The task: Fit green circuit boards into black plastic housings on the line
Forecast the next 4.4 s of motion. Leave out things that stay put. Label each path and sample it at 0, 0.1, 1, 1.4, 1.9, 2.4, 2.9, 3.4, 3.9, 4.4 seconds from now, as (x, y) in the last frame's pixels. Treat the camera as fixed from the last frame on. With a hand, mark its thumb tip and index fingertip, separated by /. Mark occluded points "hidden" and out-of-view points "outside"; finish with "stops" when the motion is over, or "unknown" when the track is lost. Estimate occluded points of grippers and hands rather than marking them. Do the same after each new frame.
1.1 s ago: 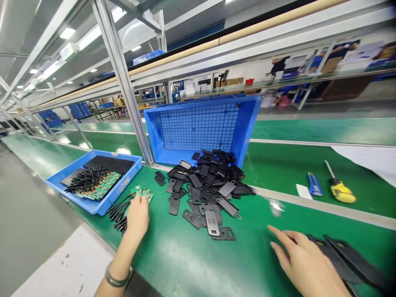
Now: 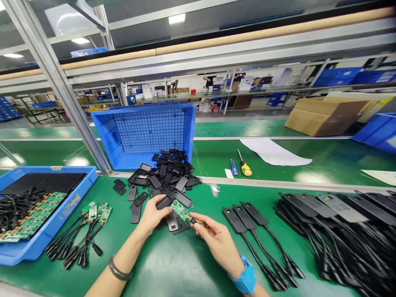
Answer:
green circuit board with cables: (179, 210) (181, 208) (180, 214) (178, 218) (177, 219) (179, 220) (177, 218) (183, 228) (183, 227) (194, 243)
black plastic housing shell: (164, 203) (170, 211) (176, 213) (176, 217) (176, 219) (177, 220) (177, 219) (184, 228) (183, 227) (194, 242)
left hand: (170, 208)/(167, 197) (179, 215)/(176, 203) (179, 219)/(177, 205) (178, 213)/(179, 208) (179, 212)/(178, 210) (179, 215)/(176, 212) (184, 216)/(183, 215) (188, 232)/(189, 236) (188, 229)/(189, 232) (200, 265)/(202, 246)
right hand: (195, 224)/(190, 215) (195, 224)/(190, 216) (196, 225)/(191, 220) (193, 230)/(186, 223) (189, 231)/(191, 233) (187, 230)/(193, 241) (187, 228)/(192, 238) (192, 226)/(187, 226) (192, 223)/(193, 227) (194, 192)/(197, 196)

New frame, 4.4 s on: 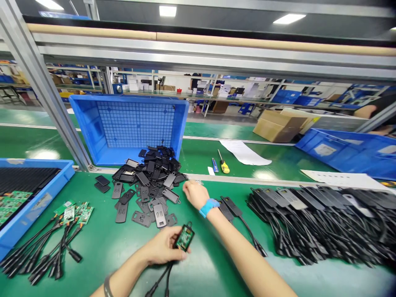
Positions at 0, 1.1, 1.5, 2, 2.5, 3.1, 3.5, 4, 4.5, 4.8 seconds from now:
green circuit board with cables: (184, 238) (176, 219) hidden hidden hidden hidden hidden hidden hidden hidden
black plastic housing shell: (184, 238) (176, 222) (179, 221) (179, 217) (196, 216) (214, 216) stops
black plastic cover: (160, 215) (183, 222) (180, 222) (180, 217) (196, 216) (214, 216) stops
green circuit board with cables: hidden hidden hidden hidden (74, 213) (63, 222) (98, 196) (182, 202) (175, 212) (174, 212)
black plastic housing shell: hidden hidden hidden hidden hidden hidden hidden (126, 175) (164, 211) (168, 213)
left hand: (191, 260)/(191, 241) (191, 242)/(186, 223) (191, 234)/(187, 225) (190, 235)/(179, 209) (170, 231)/(173, 209) (64, 236)/(59, 231) (96, 220)/(93, 213) (124, 182)/(130, 172) (175, 222)/(171, 207) (175, 219)/(172, 203)
right hand: (182, 189)/(184, 192) (187, 211)/(186, 211) (186, 210)/(184, 209) (177, 219)/(180, 202) (207, 211)/(202, 203) (177, 232)/(171, 225) (172, 237)/(165, 229) (187, 214)/(177, 212) (190, 219)/(185, 219) (187, 220)/(183, 219)

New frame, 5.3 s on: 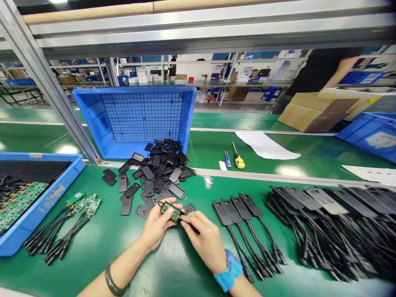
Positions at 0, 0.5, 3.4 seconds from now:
left hand: (173, 209)/(174, 200) (171, 206)/(168, 201) (181, 224)/(176, 209)
right hand: (185, 221)/(180, 220) (179, 225)/(185, 235) (195, 175)/(198, 175)

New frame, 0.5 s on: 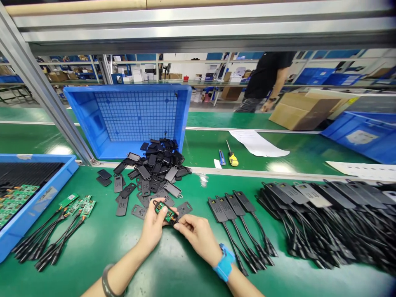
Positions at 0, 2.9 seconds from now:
left hand: (167, 206)/(164, 201) (177, 223)/(173, 208)
right hand: (175, 224)/(181, 233) (191, 174)/(194, 173)

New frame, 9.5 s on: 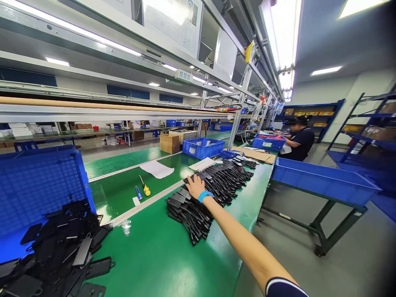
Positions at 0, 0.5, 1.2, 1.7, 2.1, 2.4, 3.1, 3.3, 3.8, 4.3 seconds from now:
green circuit board with cables: hidden hidden hidden outside (80, 295) outside outside outside outside outside
right hand: (187, 185)/(186, 178) outside outside outside outside outside outside outside outside outside

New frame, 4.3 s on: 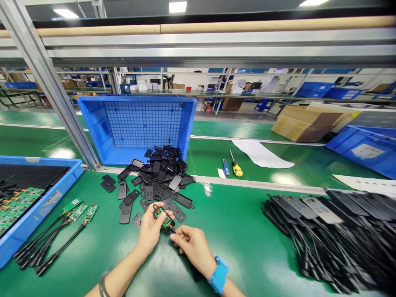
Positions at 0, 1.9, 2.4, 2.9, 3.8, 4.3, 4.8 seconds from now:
green circuit board with cables: (164, 217) hidden hidden (169, 215) (178, 230) (177, 220) (176, 210)
black plastic housing shell: (163, 217) hidden hidden (170, 214) (178, 229) (177, 219) (176, 209)
black plastic cover: hidden hidden hidden hidden (158, 192) (170, 200) (186, 211)

